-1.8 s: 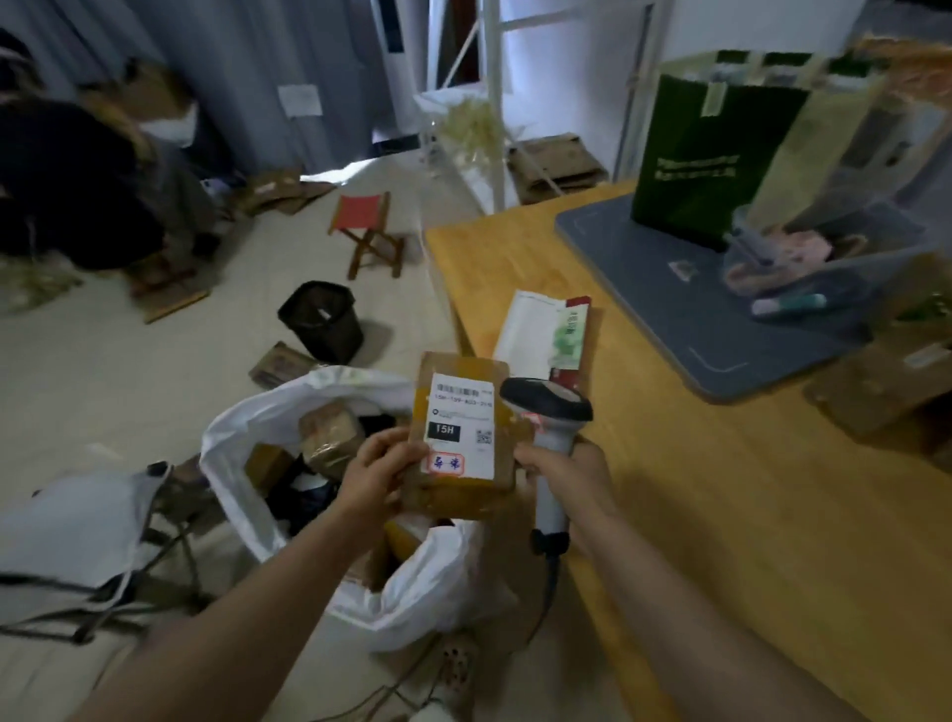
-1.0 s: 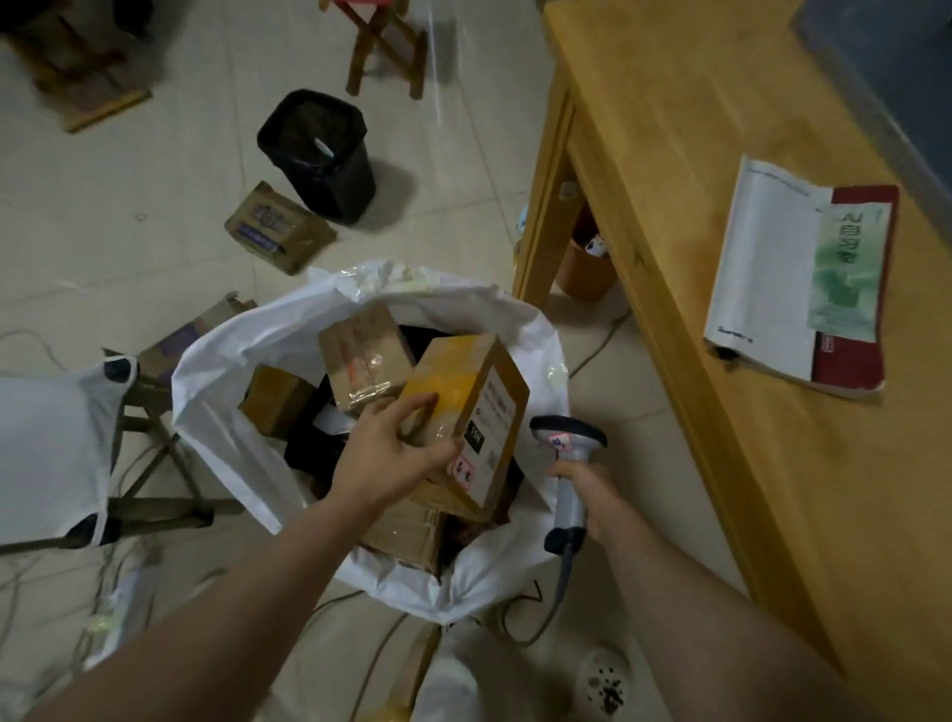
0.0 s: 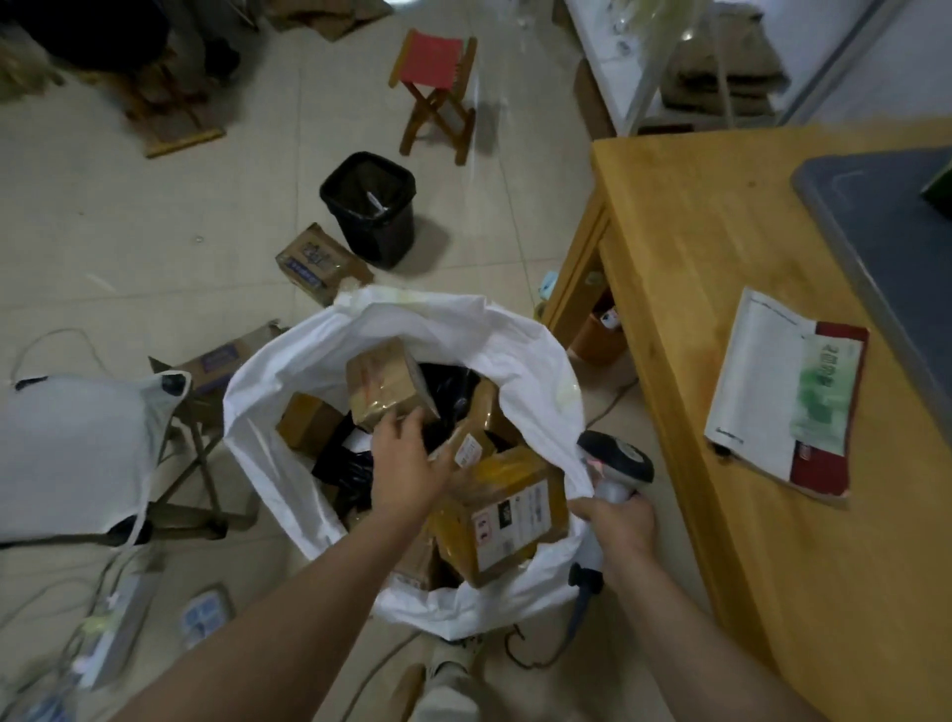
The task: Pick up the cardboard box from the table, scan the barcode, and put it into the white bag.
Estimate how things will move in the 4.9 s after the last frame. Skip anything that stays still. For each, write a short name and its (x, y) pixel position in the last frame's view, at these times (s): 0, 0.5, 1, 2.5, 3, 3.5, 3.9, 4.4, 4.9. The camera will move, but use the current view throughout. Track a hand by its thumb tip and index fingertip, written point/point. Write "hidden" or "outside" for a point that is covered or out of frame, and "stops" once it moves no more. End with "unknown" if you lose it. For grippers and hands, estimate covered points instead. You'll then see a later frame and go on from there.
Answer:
handheld barcode scanner: (610, 484) (552, 458) (639, 400) (651, 361) (616, 418) (660, 499) (876, 679) hidden hidden
large white woven bag: (409, 462) (412, 461) (426, 409) (432, 400) (438, 437) (455, 456) (681, 564) stops
left hand: (447, 443)/(418, 406) (313, 490)/(287, 510) (254, 385)/(266, 382) (229, 354)/(237, 380) (253, 410)/(254, 418) (342, 442)/(269, 386) (631, 490)/(632, 401) outside outside
right hand: (569, 502)/(599, 497) (522, 477)/(546, 467) (590, 425)/(618, 399) (610, 400)/(623, 393) (593, 447)/(607, 442) (622, 520)/(644, 518) (797, 621)/(798, 650) unknown

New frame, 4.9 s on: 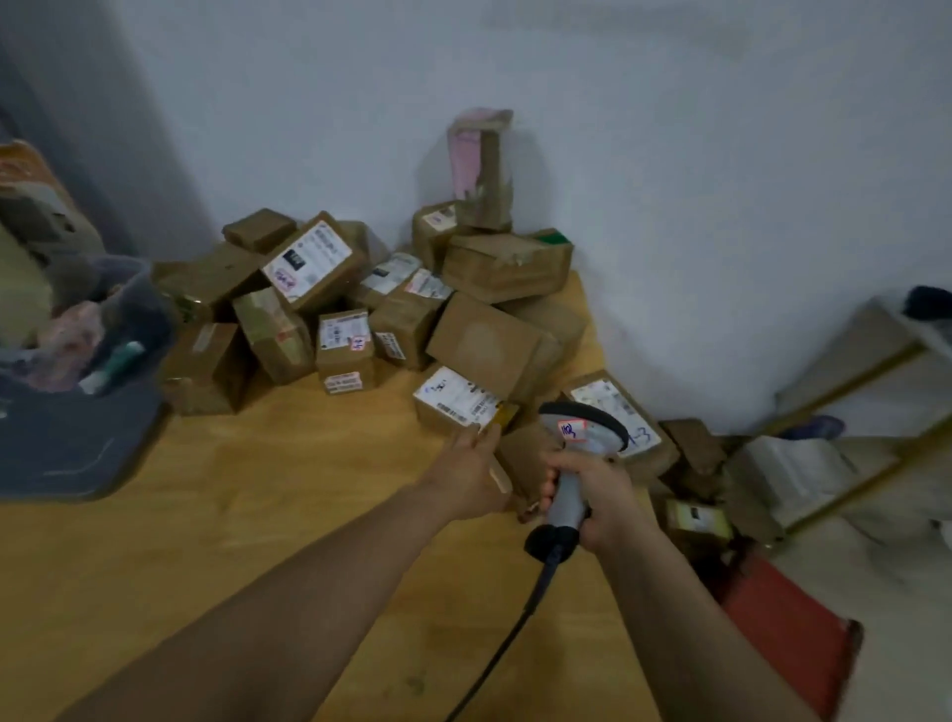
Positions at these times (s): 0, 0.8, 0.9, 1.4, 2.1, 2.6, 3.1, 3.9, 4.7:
handheld barcode scanner: (573, 469) (484, 519) (470, 519) (461, 518) (434, 518) (431, 502) (373, 501) (286, 535) (33, 651)
small box with black printed side: (524, 459) (359, 534) (343, 526) (340, 493) (303, 525) (333, 527) (225, 501) (78, 522) outside
left hand: (523, 502)/(496, 418) (361, 529)/(344, 490) (378, 545)/(337, 469) (411, 486)/(366, 427) (328, 508)/(308, 502) (345, 509)/(316, 492) (266, 482)/(229, 447) (141, 503)/(67, 470) outside
right hand: (534, 463)/(546, 474) (445, 524)/(456, 524) (431, 526)/(442, 524) (422, 523)/(430, 521) (399, 529)/(406, 520) (397, 506)/(412, 493) (332, 515)/(347, 501) (260, 578)/(267, 570) outside

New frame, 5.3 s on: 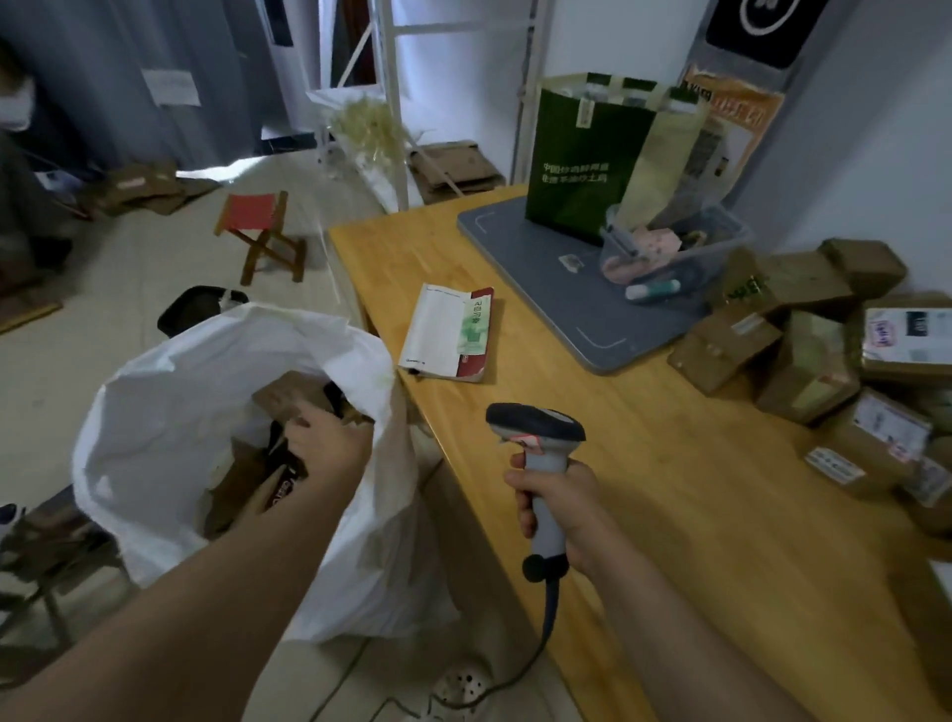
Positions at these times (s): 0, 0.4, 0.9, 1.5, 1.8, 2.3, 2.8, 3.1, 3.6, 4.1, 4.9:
handheld barcode scanner: (541, 473) (798, 564) outside outside outside outside (919, 688) (941, 606) (905, 553) (892, 550) (554, 455)
flat cardboard box marked 2-1-3: outside outside outside outside outside (821, 680) (761, 506) (728, 431) (717, 398) (711, 393) (406, 378)
left hand: (365, 420)/(292, 406) (684, 471)/(671, 402) outside outside outside (834, 672)/(811, 631) (766, 537)/(739, 486) (739, 469)/(699, 428) (733, 446)/(689, 413) (725, 442)/(677, 408) (416, 399)/(401, 410)
right hand: (504, 480)/(509, 471) (755, 534)/(762, 551) outside outside outside outside (862, 636)/(862, 652) (877, 553)/(887, 575) (851, 500)/(862, 521) (834, 493)/(851, 519) (512, 443)/(527, 452)

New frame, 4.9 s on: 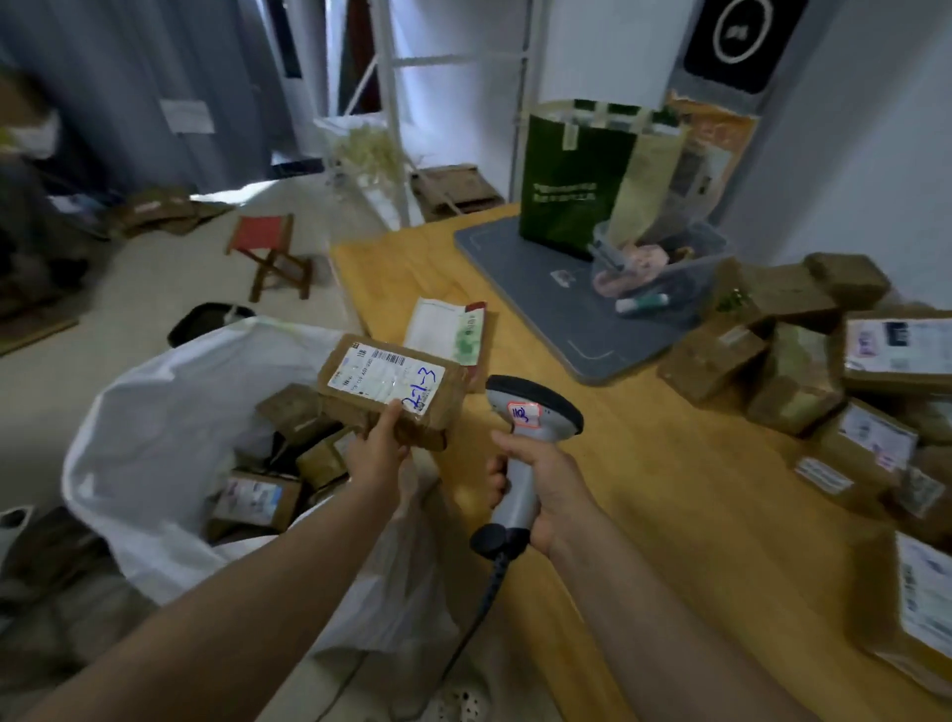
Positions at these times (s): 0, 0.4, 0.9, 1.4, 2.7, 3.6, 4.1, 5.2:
handheld barcode scanner: (522, 454) (474, 460) (770, 568) outside (872, 647) (787, 578) (775, 568) (467, 487)
flat cardboard box marked 2-1-3: (390, 387) (261, 475) hidden hidden hidden hidden hidden hidden
small labelled box with yellow edge: (907, 603) (907, 603) (907, 603) (895, 586) (748, 505) (691, 465) (679, 460) (228, 490)
left hand: (397, 407)/(384, 418) (312, 424)/(313, 439) (693, 487)/(683, 453) (904, 671)/outside (712, 523)/(754, 454) (658, 489)/(689, 414) (645, 485)/(673, 408) (290, 481)/(201, 484)
right hand: (482, 443)/(496, 452) (437, 456)/(448, 461) (734, 544)/(740, 553) outside (816, 637)/(826, 649) (741, 576)/(757, 583) (726, 566)/(741, 574) (434, 497)/(444, 499)

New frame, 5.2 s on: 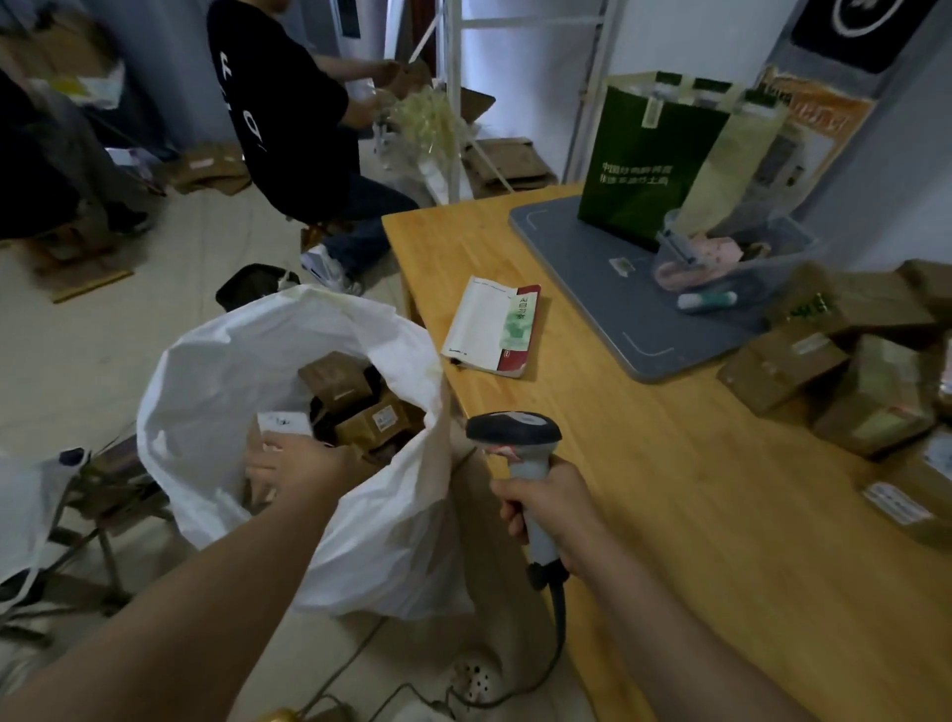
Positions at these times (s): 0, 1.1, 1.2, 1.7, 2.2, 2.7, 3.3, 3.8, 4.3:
handheld barcode scanner: (527, 479) outside outside outside (932, 621) (942, 643) (907, 615) (905, 604) (865, 577)
small cardboard box marked 8-2-4: (781, 366) (790, 356) (788, 356) (778, 444) (748, 492) (699, 468) (727, 446) (709, 445) (671, 442)
left hand: (344, 450)/(261, 443) (831, 410)/(792, 353) (817, 406)/(777, 337) (796, 470)/(778, 401) (798, 535)/(738, 444) (749, 475)/(708, 442) (752, 483)/(681, 452) (722, 448)/(675, 409) (704, 422)/(662, 389)
right hand: (493, 486)/(502, 488) outside outside (933, 524)/(950, 541) (880, 579)/(889, 594) (884, 597)/(892, 615) (846, 577)/(857, 590) (838, 584)/(857, 603) (816, 582)/(831, 594)

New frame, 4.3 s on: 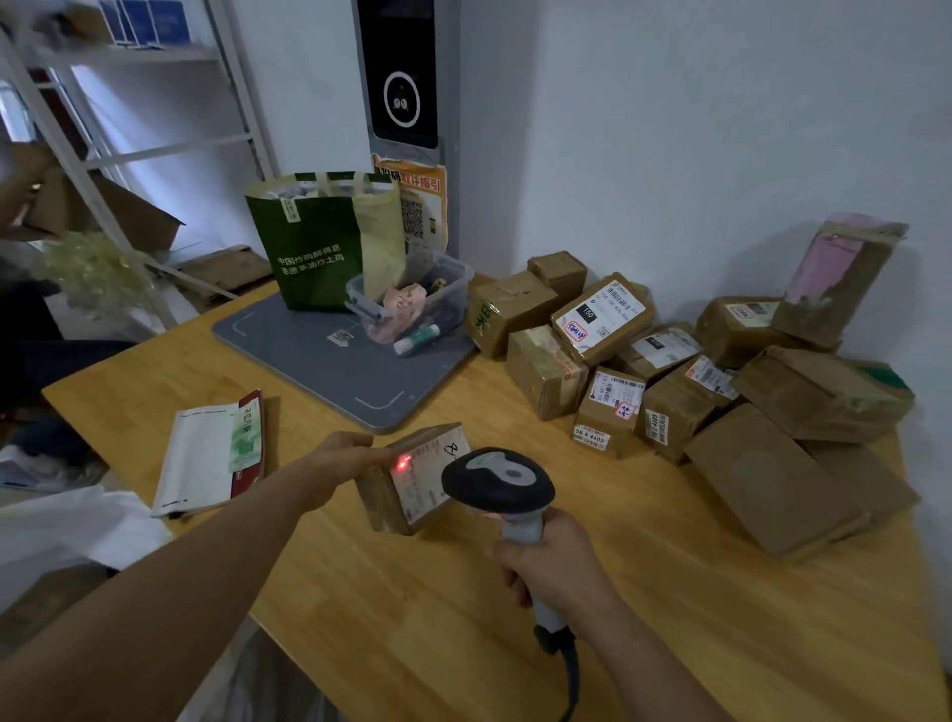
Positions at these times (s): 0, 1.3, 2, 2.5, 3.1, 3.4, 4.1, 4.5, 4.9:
handheld barcode scanner: (518, 524) (247, 614) (396, 447) (544, 359) (551, 376) (534, 427) (533, 499) (528, 497) (511, 498)
small cardboard box marked 8-2-4: (415, 478) (66, 624) hidden hidden hidden hidden hidden hidden hidden
cardboard box with green-printed tape: (510, 313) (510, 313) (510, 313) (513, 307) (494, 320) (462, 374) (436, 458) (419, 462) (419, 445)
left hand: (403, 456)/(376, 440) (5, 649)/(32, 666) (310, 410)/(282, 390) (498, 328)/(478, 309) (496, 324)/(467, 307) (437, 374)/(414, 372) (447, 489)/(380, 426) (400, 432)/(375, 420) (417, 443)/(392, 428)
right hand: (493, 550)/(502, 553) (205, 656)/(220, 644) (371, 443)/(371, 446) (516, 353)/(520, 354) (525, 371)/(530, 374) (502, 424)/(510, 425) (497, 492)/(507, 501) (490, 490)/(497, 494) (472, 490)/(480, 491)

